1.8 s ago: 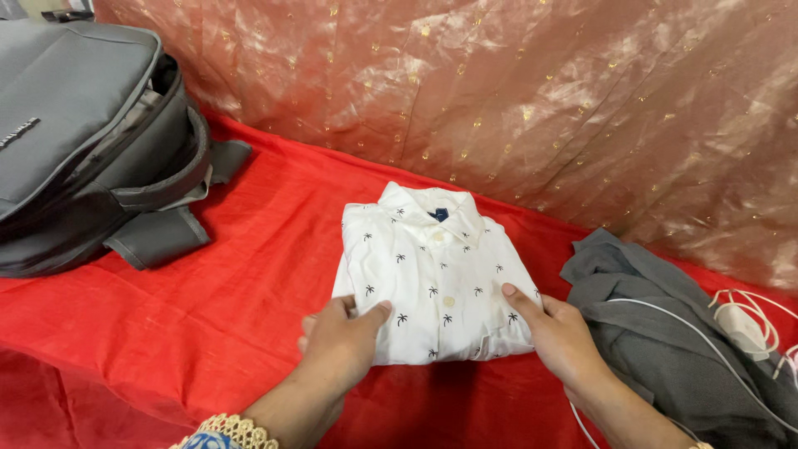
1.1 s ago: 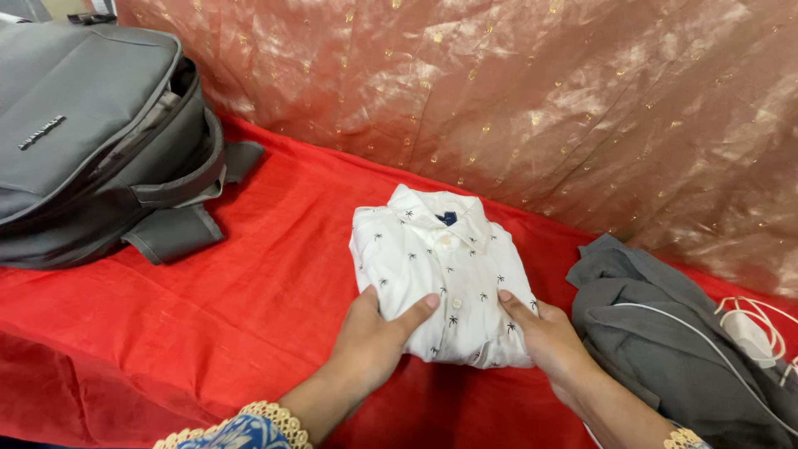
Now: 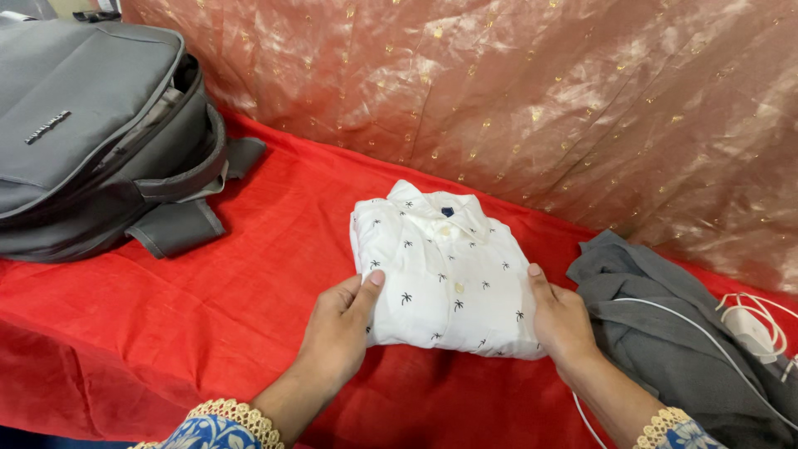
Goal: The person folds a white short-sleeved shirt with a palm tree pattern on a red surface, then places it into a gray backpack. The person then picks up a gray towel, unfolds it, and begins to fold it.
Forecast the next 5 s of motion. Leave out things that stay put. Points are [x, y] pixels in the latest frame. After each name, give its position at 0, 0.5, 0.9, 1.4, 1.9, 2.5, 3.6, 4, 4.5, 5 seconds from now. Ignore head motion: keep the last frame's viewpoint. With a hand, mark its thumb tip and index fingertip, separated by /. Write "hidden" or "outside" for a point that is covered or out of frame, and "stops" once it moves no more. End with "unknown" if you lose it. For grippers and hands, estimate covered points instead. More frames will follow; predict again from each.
white palm-print shirt: [445, 274] [446, 284] [440, 280] [431, 285] [439, 281] [433, 289] [436, 287] [435, 287] [434, 289] [453, 299]
left hand: [380, 281]/[398, 303] [385, 276]/[367, 225] [439, 290]/[432, 235] [429, 300]/[401, 238] [433, 290]/[399, 233] [431, 276]/[411, 226] [399, 276]/[361, 237] [364, 214]/[356, 217] [357, 216]/[341, 232] [411, 301]/[422, 293]
right hand: [534, 269]/[517, 302] [519, 259]/[542, 239] [443, 287]/[446, 243] [447, 288]/[477, 249] [483, 266]/[527, 243] [428, 262]/[452, 227] [494, 300]/[532, 270] [443, 305]/[463, 262] [491, 303]/[533, 275] [500, 272]/[477, 290]

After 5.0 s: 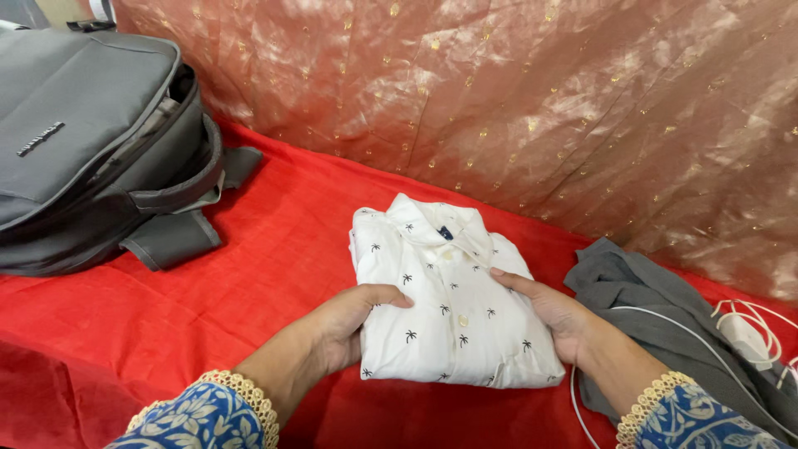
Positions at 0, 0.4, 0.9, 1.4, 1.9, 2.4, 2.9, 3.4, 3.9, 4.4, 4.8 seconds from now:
white palm-print shirt: [449, 299] [448, 287] [395, 291] [309, 218] [210, 137] [86, 60] outside outside outside [3, 105] [21, 110]
gray backpack: [100, 147] [100, 147] [100, 147] [100, 147] outside outside outside outside outside stops
left hand: [407, 302]/[418, 294] [378, 318]/[414, 285] [284, 254]/[341, 252] [120, 199]/[119, 170] [2, 150]/outside outside outside outside outside outside outside
right hand: [495, 273]/[473, 291] [519, 272]/[481, 283] [469, 277]/[430, 284] [366, 200]/[344, 203] [237, 102]/[235, 112] [87, 14]/[100, 27] outside outside/[0, 94] outside outside/[47, 61] outside/[63, 71]

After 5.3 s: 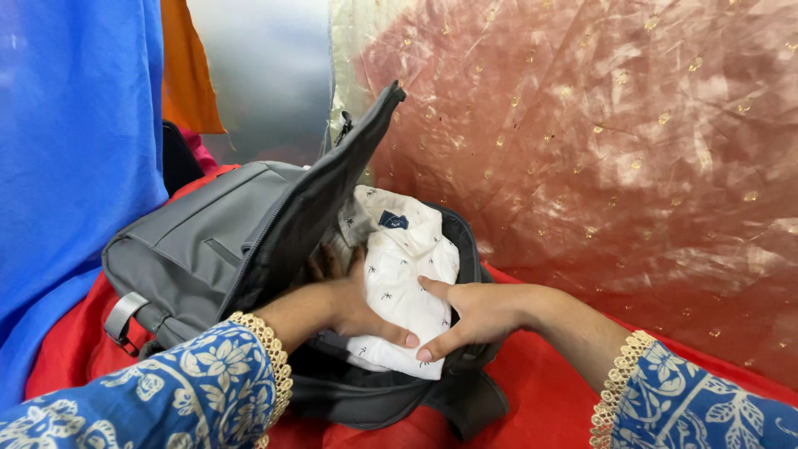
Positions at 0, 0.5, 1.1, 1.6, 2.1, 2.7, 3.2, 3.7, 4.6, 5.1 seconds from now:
white palm-print shirt: [401, 281] [399, 279] [426, 303] outside stops
gray backpack: [274, 268] [274, 268] [304, 295] outside stops
left hand: [409, 347]/[352, 245] [380, 366]/[344, 248] [399, 356]/[353, 255] outside/[539, 391] outside outside outside outside outside outside/[733, 406]
right hand: [425, 362]/[427, 277] [393, 364]/[421, 268] [440, 426]/[430, 377] outside outside outside unknown

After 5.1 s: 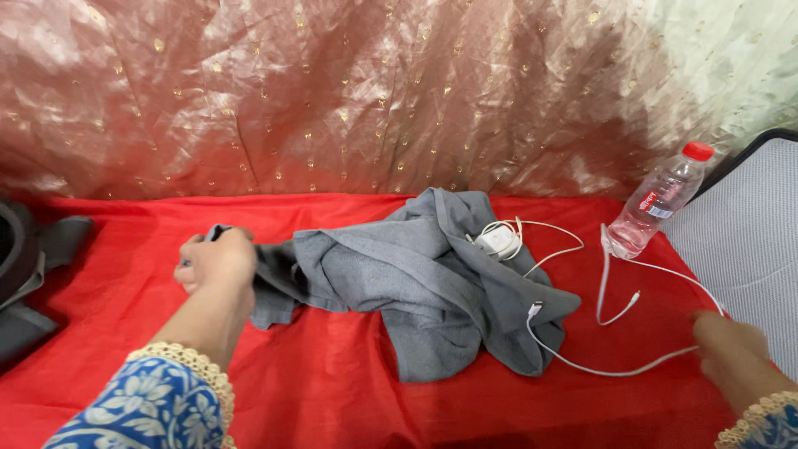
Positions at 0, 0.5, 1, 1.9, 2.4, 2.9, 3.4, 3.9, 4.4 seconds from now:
gray towel: [418, 281] [412, 282] [407, 286] [408, 286] [375, 261] [348, 262] [346, 295] [286, 281] [280, 301]
white charging cable: [686, 349] [674, 377] stops
white charger with cord: [499, 241] [499, 241] [495, 239] [554, 259] [555, 305] stops
clear-framed eyeglasses: hidden hidden hidden hidden hidden [396, 311] [396, 311] [396, 311] [427, 278]
left hand: [240, 230]/[214, 231] [394, 290]/[361, 237] [377, 330]/[362, 261] [375, 309]/[362, 262] [260, 232]/[245, 202] [201, 268]/[194, 279] [306, 221]/[356, 235] [140, 155]/[202, 159] [153, 209]/[204, 206]
right hand: [703, 318]/[708, 322] [676, 302]/[728, 301] [496, 252]/[505, 218] [544, 273]/[545, 263] [506, 242]/[504, 244] [527, 192]/[504, 198] [399, 362]/[389, 372] [430, 348]/[426, 329] [466, 311]/[459, 289]

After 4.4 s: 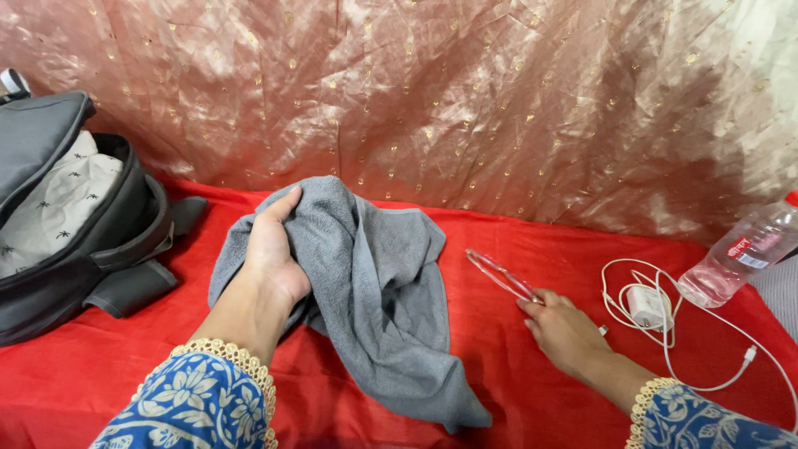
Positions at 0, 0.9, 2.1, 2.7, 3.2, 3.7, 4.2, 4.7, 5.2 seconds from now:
gray towel: [355, 287] [376, 299] [444, 267] [488, 285] [440, 282] [478, 282] [462, 259] [459, 177] [478, 190]
clear-framed eyeglasses: [504, 277] [633, 303] stops
left hand: [300, 185]/[334, 188] [366, 219]/[388, 225] [308, 195]/[345, 162] [397, 181]/[425, 192] [394, 162]/[436, 161] [422, 173]/[479, 213] [374, 111]/[400, 118] [197, 9]/outside outside
right hand: [528, 322]/[522, 301] [506, 278]/[503, 274] [598, 236]/[569, 220] [589, 230]/[571, 213] [498, 291]/[477, 290] [510, 191]/[482, 201] [566, 192]/[538, 201] [691, 88]/[641, 105] outside

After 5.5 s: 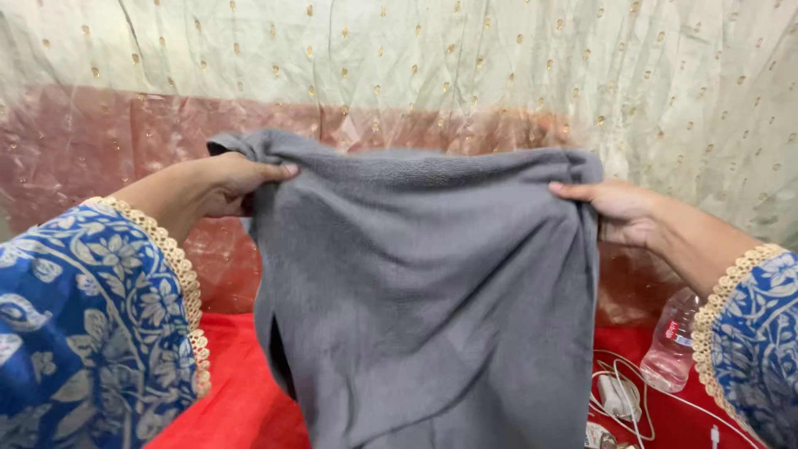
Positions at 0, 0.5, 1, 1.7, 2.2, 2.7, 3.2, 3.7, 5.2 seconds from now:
gray towel: [430, 293] [426, 245] [421, 233] [398, 217] [399, 240] [399, 275] [393, 271] [396, 288] outside
left hand: [289, 155]/[282, 165] [272, 117]/[246, 85] [228, 47]/[221, 42] outside/[168, 25] [194, 53]/[189, 70] [214, 113]/[217, 131] [194, 107]/[257, 133] [233, 154]/[207, 170] outside
right hand: [555, 179]/[543, 188] [592, 97]/[584, 100] [597, 83]/[586, 92] [621, 45]/[631, 73] [599, 99]/[584, 107] [592, 133]/[582, 140] [606, 129]/[560, 156] [569, 175]/[573, 183] outside

